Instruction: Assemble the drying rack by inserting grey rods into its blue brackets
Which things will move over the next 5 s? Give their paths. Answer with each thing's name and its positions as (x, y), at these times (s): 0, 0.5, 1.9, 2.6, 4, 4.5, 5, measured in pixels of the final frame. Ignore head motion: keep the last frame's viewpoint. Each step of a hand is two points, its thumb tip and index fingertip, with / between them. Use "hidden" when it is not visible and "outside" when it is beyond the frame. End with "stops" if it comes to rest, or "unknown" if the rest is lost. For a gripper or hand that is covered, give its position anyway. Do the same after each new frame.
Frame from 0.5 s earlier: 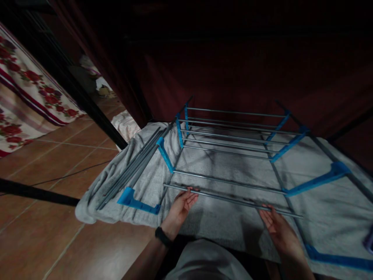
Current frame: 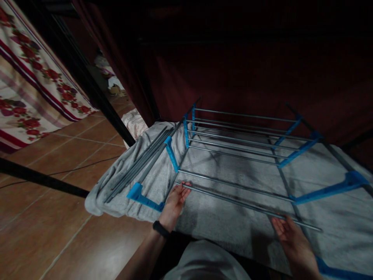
grey metal rod: (245, 205) (238, 201) (283, 192) (225, 193) (246, 202) (243, 202) (240, 198)
left hand: (184, 185)/(183, 184) (197, 183)/(194, 184) (228, 189)/(237, 183) (212, 196)/(223, 192) (183, 190)/(191, 187) (183, 190)/(190, 186) (183, 183)/(181, 180)

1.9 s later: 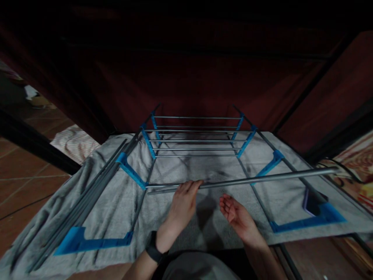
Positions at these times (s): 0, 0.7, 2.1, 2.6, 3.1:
grey metal rod: (239, 181) (198, 197) (218, 199) (215, 199) (212, 197)
left hand: (197, 193)/(203, 185) (187, 204)/(197, 195) (155, 209)/(165, 202) (155, 208)/(163, 201) (154, 201)/(151, 198)
right hand: (226, 200)/(226, 197) (237, 197)/(236, 194) unknown

